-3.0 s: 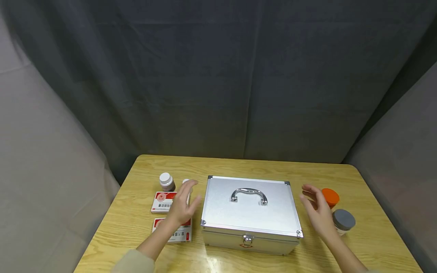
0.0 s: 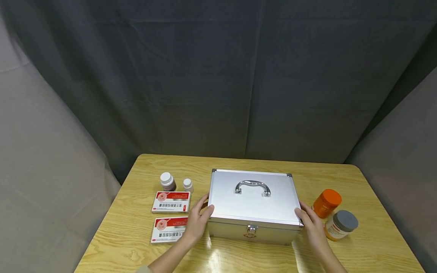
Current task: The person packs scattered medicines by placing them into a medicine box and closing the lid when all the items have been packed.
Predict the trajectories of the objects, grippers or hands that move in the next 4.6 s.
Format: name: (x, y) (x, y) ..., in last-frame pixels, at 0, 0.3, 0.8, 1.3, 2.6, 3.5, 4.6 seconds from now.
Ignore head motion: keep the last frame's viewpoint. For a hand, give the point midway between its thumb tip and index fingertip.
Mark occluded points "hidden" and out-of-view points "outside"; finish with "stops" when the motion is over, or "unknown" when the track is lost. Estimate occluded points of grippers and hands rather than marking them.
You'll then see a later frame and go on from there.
silver metal medicine box: (255, 206) (255, 203) (255, 199) (255, 195) stops
left hand: (218, 197) (218, 195) (220, 190) (220, 186) (219, 184) (223, 191) (223, 188)
right hand: (302, 201) (302, 198) (302, 193) (301, 189) (302, 188) (297, 196) (298, 195)

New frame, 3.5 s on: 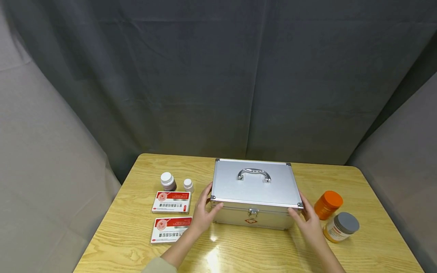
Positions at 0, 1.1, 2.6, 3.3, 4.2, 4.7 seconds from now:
left hand: (224, 191) (223, 189) (224, 172) (222, 170) (223, 185) (223, 186)
right hand: (298, 197) (299, 196) (299, 189) (305, 181) (304, 169) (304, 162)

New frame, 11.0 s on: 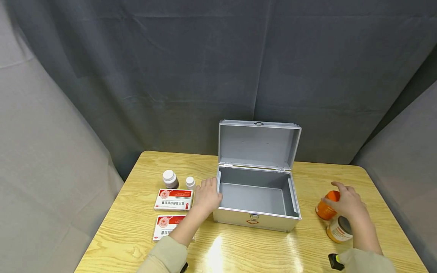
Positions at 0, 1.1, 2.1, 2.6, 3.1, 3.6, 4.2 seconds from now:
orange medicine bottle: (328, 206) (328, 205) (328, 205) (325, 201) (325, 195) (324, 183) (316, 173)
right hand: (329, 188) (331, 193) (331, 194) (330, 192) (330, 185) (330, 175) (322, 167)

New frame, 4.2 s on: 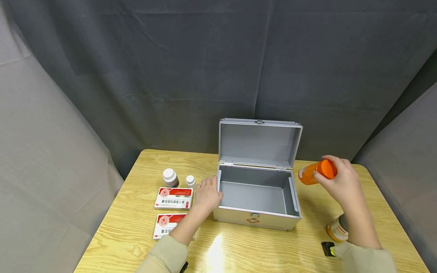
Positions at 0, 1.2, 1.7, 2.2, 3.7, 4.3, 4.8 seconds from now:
orange medicine bottle: (318, 172) (285, 174) (278, 178) (276, 183) (272, 187) stops
right hand: (323, 166) (290, 167) (281, 171) (278, 176) (274, 180) stops

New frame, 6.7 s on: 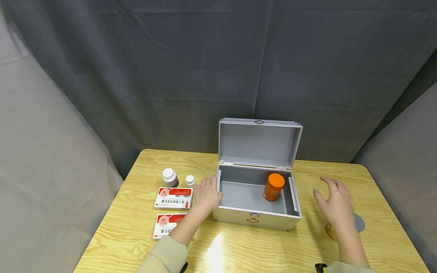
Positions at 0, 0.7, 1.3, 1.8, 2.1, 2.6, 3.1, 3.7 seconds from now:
right hand: (322, 182) (337, 197) (342, 205) (342, 210) (343, 210) (346, 213) stops

